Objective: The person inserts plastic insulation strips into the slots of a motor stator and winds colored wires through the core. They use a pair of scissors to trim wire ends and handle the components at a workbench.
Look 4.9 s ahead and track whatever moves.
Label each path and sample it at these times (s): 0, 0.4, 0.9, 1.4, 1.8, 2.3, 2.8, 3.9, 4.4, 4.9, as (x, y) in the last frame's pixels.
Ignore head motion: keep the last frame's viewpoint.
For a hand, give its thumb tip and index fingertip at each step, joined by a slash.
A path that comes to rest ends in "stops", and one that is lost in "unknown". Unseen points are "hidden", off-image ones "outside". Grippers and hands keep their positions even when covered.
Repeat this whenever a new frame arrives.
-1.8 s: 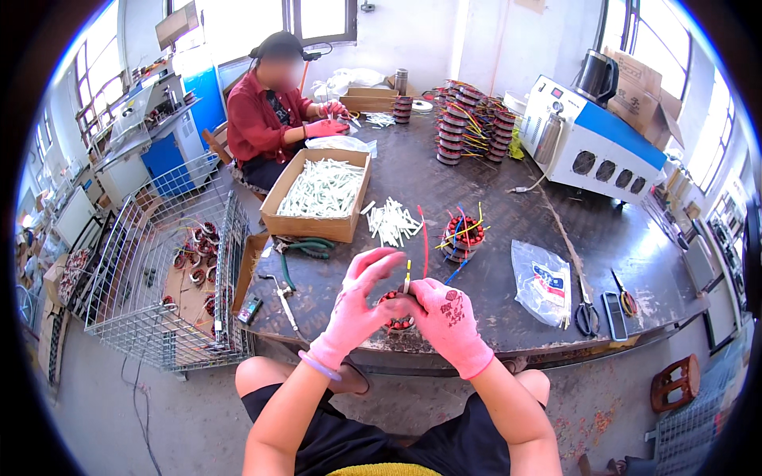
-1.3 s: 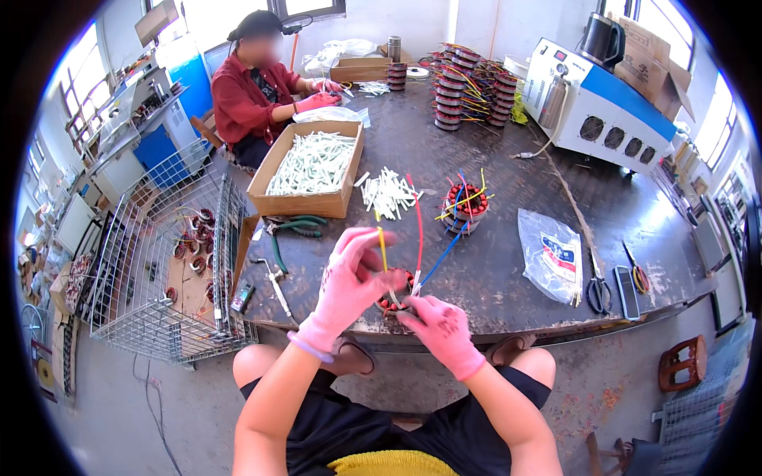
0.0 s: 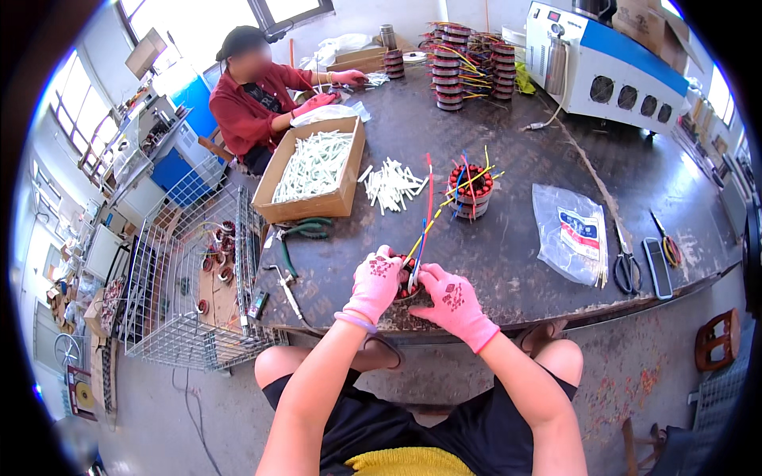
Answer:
stator with red windings and yellow, red and blue leads: (404, 283) (404, 286) (402, 296) (407, 295) (413, 296) (412, 284) (411, 292) (402, 289) stops
left hand: (398, 272)/(394, 267) (404, 287)/(405, 282) (399, 267)/(407, 260) (404, 269)/(414, 264) (416, 273)/(422, 271) (420, 281)/(417, 265) (415, 282)/(418, 269) (411, 257)/(415, 248) (316, 293)/(310, 265) (323, 309)/(314, 282)
right hand: (414, 310)/(420, 274) (418, 311)/(421, 277) (399, 293)/(406, 285) (410, 300)/(421, 294) (412, 302)/(423, 297) (422, 290)/(424, 278) (413, 293)/(419, 288) (415, 285)/(413, 280) (381, 377)/(380, 359) outside

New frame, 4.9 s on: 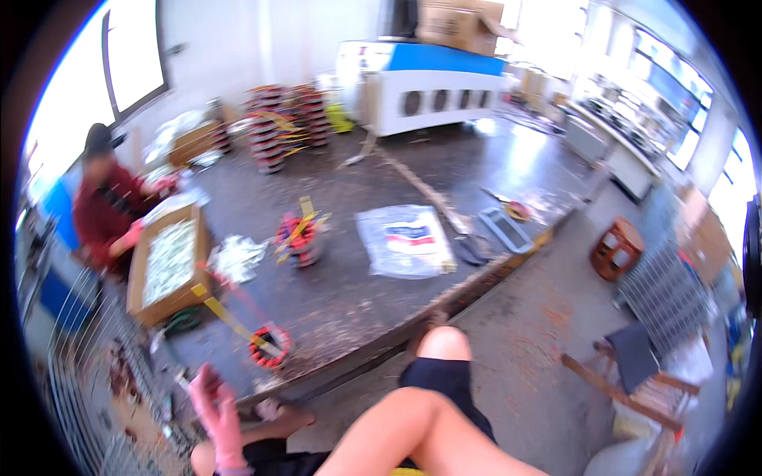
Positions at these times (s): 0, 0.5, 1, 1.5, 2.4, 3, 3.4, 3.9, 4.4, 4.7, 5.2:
white insulation sleeve: hidden (289, 342) (296, 338) (291, 342) (290, 346) (288, 346) (289, 347) (277, 353) (279, 359) (284, 358) (286, 361)
white insulation sleeve: hidden hidden hidden (335, 388) (316, 387) (292, 369) hidden hidden hidden hidden hidden
left hand: (222, 390)/(205, 368) (292, 379)/(289, 358) (295, 371)/(293, 357) (295, 368)/(292, 358) (287, 370)/(287, 355) (290, 368)/(277, 345) (291, 362)/(266, 337) (275, 360)/(255, 331) (277, 369)/(266, 328) (284, 372)/(265, 355) (291, 378)/(271, 364)

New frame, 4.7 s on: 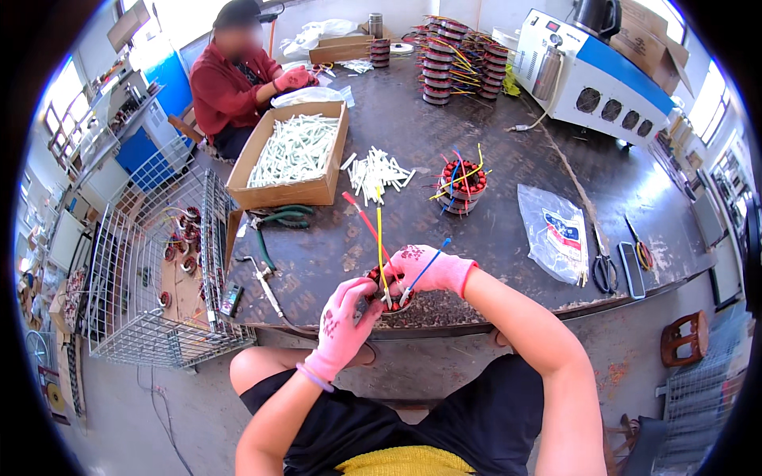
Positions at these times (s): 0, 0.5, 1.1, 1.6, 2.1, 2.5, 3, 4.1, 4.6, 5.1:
left hand: (382, 313)/(372, 288) (385, 321)/(373, 300) (386, 323)/(381, 303) stops
right hand: (394, 295)/(392, 290) (390, 295)/(393, 293) (393, 301)/(398, 297) (400, 301)/(396, 294) (405, 309)/(403, 303) (408, 303)/(406, 292) (410, 312)/(406, 299) stops

